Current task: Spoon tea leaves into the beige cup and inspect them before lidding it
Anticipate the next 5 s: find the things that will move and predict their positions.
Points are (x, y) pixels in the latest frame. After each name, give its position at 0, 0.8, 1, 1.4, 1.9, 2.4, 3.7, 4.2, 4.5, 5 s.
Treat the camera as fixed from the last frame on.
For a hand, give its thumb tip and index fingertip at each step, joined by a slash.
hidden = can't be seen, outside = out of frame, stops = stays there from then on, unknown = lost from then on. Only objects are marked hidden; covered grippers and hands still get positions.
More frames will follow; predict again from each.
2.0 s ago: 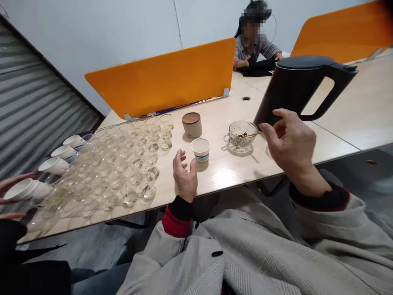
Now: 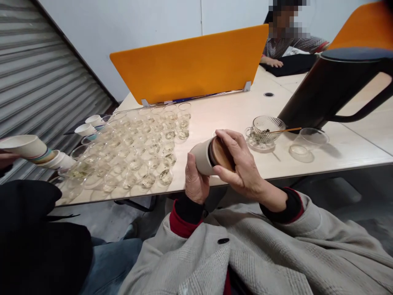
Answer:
beige ceramic cup: (203, 157) (207, 164) (202, 163) (202, 162) (205, 162) (206, 164) (206, 160) (205, 160) stops
round wooden lid: (222, 155) (247, 159) stops
long gold spoon: (281, 131) (281, 131) (281, 131) (279, 131) (255, 144) (219, 165) (234, 140) (241, 133) (249, 127) (300, 117)
left hand: (188, 150)/(204, 143) (184, 155)/(199, 151) (183, 153)/(198, 151) (182, 153)/(197, 149) stops
right hand: (212, 167)/(212, 128) (240, 166)/(243, 150) (273, 153)/(285, 148) (280, 132)/(287, 130) unknown

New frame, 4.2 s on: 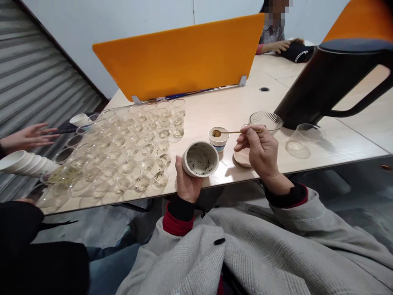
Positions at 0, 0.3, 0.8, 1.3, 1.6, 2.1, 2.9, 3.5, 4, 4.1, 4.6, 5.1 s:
long gold spoon: (238, 132) (245, 124) (298, 113) (274, 125) (274, 123) (271, 125) (274, 126) (280, 122) (273, 122) (274, 123) (277, 122) (273, 124)
right hand: (248, 126)/(243, 131) (269, 117)/(263, 124) (323, 110)/(316, 114) (276, 120)/(273, 125) (278, 118)/(273, 123) (276, 116)/(274, 123) (279, 120)/(275, 125) (282, 111)/(281, 120) (280, 108)/(280, 117) (282, 109)/(281, 117) (282, 108)/(281, 117) (277, 111)/(280, 120)

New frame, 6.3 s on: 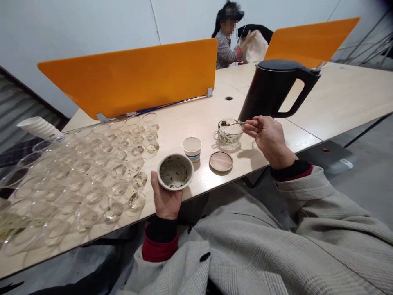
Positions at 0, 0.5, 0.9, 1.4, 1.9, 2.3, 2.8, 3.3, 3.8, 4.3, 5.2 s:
beige ceramic cup: (176, 172) (183, 168) (181, 170) (178, 171) stops
long gold spoon: (240, 124) (232, 126) (196, 165) (244, 127) (241, 127) (236, 132) (235, 128) (237, 125) (235, 128) (233, 130) (238, 129)
left hand: (153, 169)/(164, 162) (160, 166)/(172, 160) (158, 168)/(170, 160) stops
right hand: (257, 116)/(257, 118) (258, 115)/(254, 121) (214, 170)/(203, 172) (251, 121)/(248, 126) (240, 125)/(240, 130) (238, 125)/(238, 132) (234, 120)/(237, 128) (241, 121)/(239, 128) (239, 124)/(236, 129) (236, 124)/(234, 130) (244, 119)/(245, 122)

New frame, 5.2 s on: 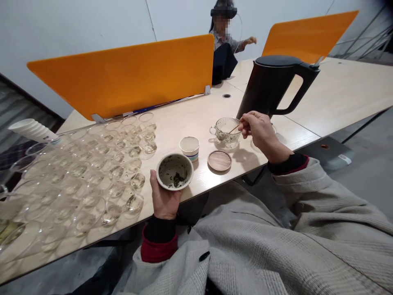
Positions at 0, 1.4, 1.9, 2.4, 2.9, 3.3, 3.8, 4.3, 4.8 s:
long gold spoon: (236, 128) (194, 163) (187, 175) (187, 169) (187, 172) (187, 164) (187, 161) (185, 179) (183, 170)
right hand: (242, 117)/(243, 120) (207, 158)/(204, 164) (194, 170)/(191, 179) (192, 168)/(189, 176) (195, 165)/(191, 172) (193, 162)/(190, 169) (194, 160)/(190, 167) (191, 173)/(191, 181) (190, 167)/(186, 172)

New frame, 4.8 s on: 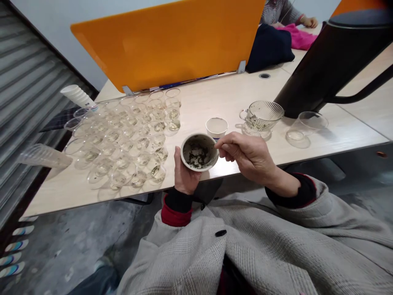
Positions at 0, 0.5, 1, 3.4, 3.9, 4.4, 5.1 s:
beige ceramic cup: (200, 152) (199, 151) (199, 151) (192, 155) (191, 152) stops
long gold spoon: (212, 148) (211, 148) (210, 155) (201, 168) (202, 154) (199, 152) (211, 140)
right hand: (222, 146)/(215, 151) (220, 146)/(214, 152) (220, 152)/(214, 157) (212, 164)/(204, 170) (213, 154)/(204, 160) (210, 150)/(201, 157) (225, 134)/(219, 139)

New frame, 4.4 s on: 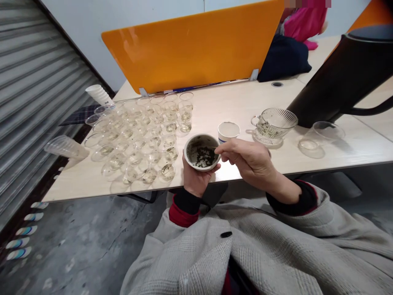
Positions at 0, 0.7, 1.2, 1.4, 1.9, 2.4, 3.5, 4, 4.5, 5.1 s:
beige ceramic cup: (202, 152) (203, 151) (200, 151) (200, 150) (200, 150) (200, 151) (238, 127) (223, 97) (222, 107) (222, 108)
long gold spoon: (214, 152) (227, 141) (301, 108) (322, 109) (290, 120) (288, 122) hidden hidden hidden hidden
left hand: (189, 149)/(203, 145) (185, 149)/(202, 143) (187, 146)/(198, 141) (187, 146)/(197, 140) (187, 147)/(199, 141) (185, 148)/(200, 141) (196, 143)/(210, 139) (208, 147)/(212, 146) (209, 149)/(214, 147) (222, 146)/(220, 139)
right hand: (226, 151)/(216, 157) (241, 136)/(234, 141) (344, 102)/(326, 111) (355, 103)/(339, 111) (304, 114)/(294, 120) (300, 112)/(292, 120) (231, 144)/(239, 94) (219, 99)/(222, 80) (218, 107)/(220, 95) (222, 112)/(218, 98)

